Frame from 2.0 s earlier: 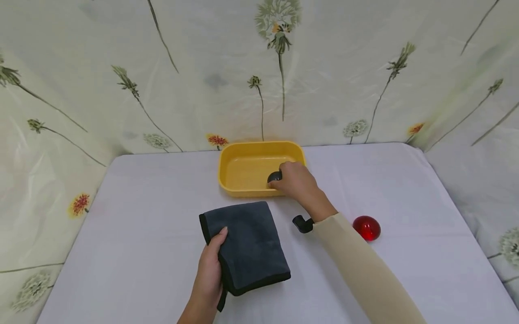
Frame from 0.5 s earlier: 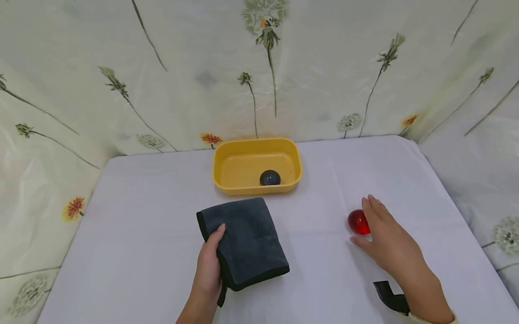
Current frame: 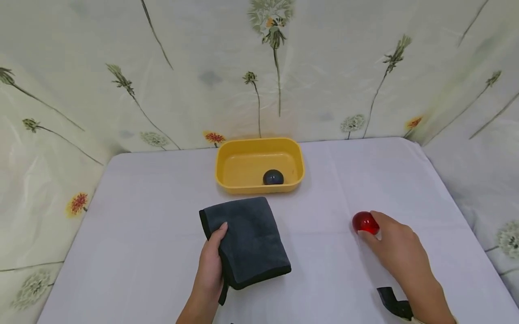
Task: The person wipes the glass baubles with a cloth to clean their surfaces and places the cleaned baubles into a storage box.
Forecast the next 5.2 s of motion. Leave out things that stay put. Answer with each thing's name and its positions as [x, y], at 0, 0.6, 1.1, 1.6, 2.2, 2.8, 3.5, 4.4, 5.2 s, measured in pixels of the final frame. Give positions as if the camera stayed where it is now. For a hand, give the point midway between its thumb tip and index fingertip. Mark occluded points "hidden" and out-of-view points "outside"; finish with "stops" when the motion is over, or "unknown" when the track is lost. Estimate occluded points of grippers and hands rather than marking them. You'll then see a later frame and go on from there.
dark grey folded cloth: [247, 242] [248, 241] [242, 241] [239, 242] [238, 240] stops
red glass bauble: [366, 224] [311, 216] [249, 235] [244, 238] [243, 236] [243, 237] [245, 236] [241, 231] [243, 232]
right hand: [371, 225] [321, 213] [259, 234] [251, 236] [253, 236] [253, 235] [255, 232] stops

